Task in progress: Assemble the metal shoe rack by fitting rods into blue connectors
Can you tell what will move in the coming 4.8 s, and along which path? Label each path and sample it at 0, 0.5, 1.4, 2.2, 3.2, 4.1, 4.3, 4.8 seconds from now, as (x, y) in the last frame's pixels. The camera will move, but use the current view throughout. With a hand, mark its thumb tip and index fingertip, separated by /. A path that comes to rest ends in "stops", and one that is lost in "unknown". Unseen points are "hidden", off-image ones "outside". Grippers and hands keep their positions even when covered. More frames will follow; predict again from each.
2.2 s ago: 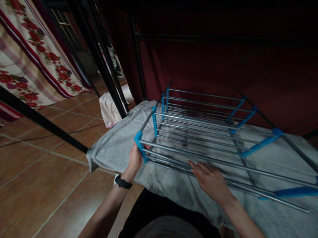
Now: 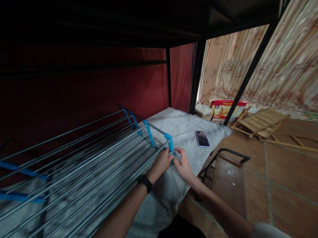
metal shoe rack with blue connectors: (92, 165) (94, 166) (95, 168) (83, 187) (109, 177) (109, 180) (109, 180) (98, 183)
metal rod: (122, 190) (122, 191) (122, 193) (117, 208) (130, 222) (130, 222) (129, 222) (124, 221)
left hand: (171, 155)/(171, 154) (169, 153)/(171, 149) (168, 154)/(169, 153) (167, 155)/(169, 151) outside outside outside outside
right hand: (175, 159)/(174, 151) (170, 153)/(170, 153) (169, 155)/(168, 154) (168, 158)/(167, 156) outside outside outside outside

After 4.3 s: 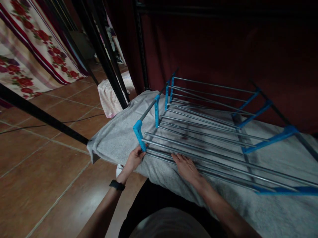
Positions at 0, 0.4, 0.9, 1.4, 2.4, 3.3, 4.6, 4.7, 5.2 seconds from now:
metal shoe rack with blue connectors: (206, 136) (197, 129) (205, 129) (205, 132) (205, 132) (205, 133) (193, 128) (191, 127) (194, 125)
metal rod: (196, 171) (195, 166) (196, 166) (197, 169) (196, 169) (196, 168) (188, 161) stops
left hand: (147, 153)/(148, 149) (149, 151)/(147, 147) (151, 150)/(149, 146) (150, 149)/(148, 146) (146, 154)/(148, 147) (147, 153)/(148, 150) (166, 163)/(169, 156) (170, 161)/(170, 155) (174, 160)/(178, 158)
right hand: (181, 163)/(172, 157) (179, 163)/(173, 159) (182, 162)/(172, 155) (182, 162)/(172, 154) (172, 165)/(168, 162) (176, 164)/(168, 157) unknown

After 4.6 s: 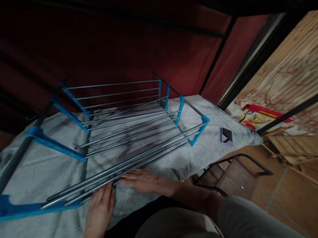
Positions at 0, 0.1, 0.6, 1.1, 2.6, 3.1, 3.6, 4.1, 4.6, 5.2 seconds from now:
metal rod: (139, 169) (139, 169) (139, 170) (137, 170) (134, 173) (133, 174) (134, 173) (136, 171) (139, 170) (140, 167)
left hand: (114, 195)/(115, 183) (119, 187)/(119, 179) (125, 180)/(130, 173) (123, 183)/(128, 176) (120, 185)/(127, 177) (120, 185)/(127, 178) unknown

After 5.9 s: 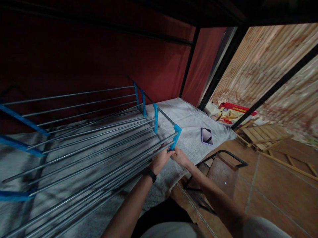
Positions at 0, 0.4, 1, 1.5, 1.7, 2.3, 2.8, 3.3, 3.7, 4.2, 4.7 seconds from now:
metal shoe rack with blue connectors: (94, 151) (95, 149) (95, 149) (96, 150) (96, 151) (97, 153) (110, 152) (110, 152) (116, 150) (119, 148) (120, 149)
metal rod: (119, 188) (119, 189) (118, 187) (116, 189) (116, 190) (112, 193) (111, 200) (109, 202) (120, 193) (124, 191) (129, 188)
left hand: (174, 151)/(171, 147) (173, 150)/(170, 147) (172, 150)/(170, 149) (171, 151)/(170, 148) (172, 151)/(171, 148) (173, 153)/(172, 150) outside/(110, 222) outside outside outside outside
right hand: (171, 153)/(169, 151) (171, 153)/(170, 153) (171, 153)/(170, 152) (171, 153)/(169, 151) (171, 154)/(168, 152) (171, 155)/(171, 157) (172, 161)/(173, 157) (109, 210)/(100, 215) (89, 217)/(81, 218) (93, 217)/(87, 217) (95, 218)/(91, 216)

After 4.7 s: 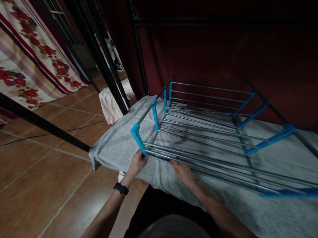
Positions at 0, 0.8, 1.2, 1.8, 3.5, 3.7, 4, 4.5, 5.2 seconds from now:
left hand: (147, 158)/(147, 156) (142, 145)/(138, 133) (138, 135)/(142, 133) (133, 132)/(140, 133) unknown
right hand: (174, 167)/(170, 163) (172, 158)/(165, 149) (167, 155)/(166, 151) (172, 148)/(165, 146) (168, 163)/(157, 157) (174, 165)/(164, 159) (173, 156)/(172, 156) (166, 149)/(165, 150) (158, 150)/(158, 148)

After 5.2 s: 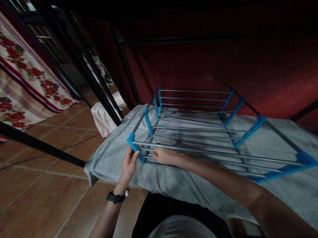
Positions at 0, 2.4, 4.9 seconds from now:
metal shoe rack with blue connectors: (198, 135) (198, 135) (191, 133)
left hand: (139, 151)/(138, 149) (139, 152)/(139, 147) (177, 163)/(180, 152)
right hand: (152, 154)/(152, 153) (141, 154)/(140, 154) (284, 188)/(286, 176)

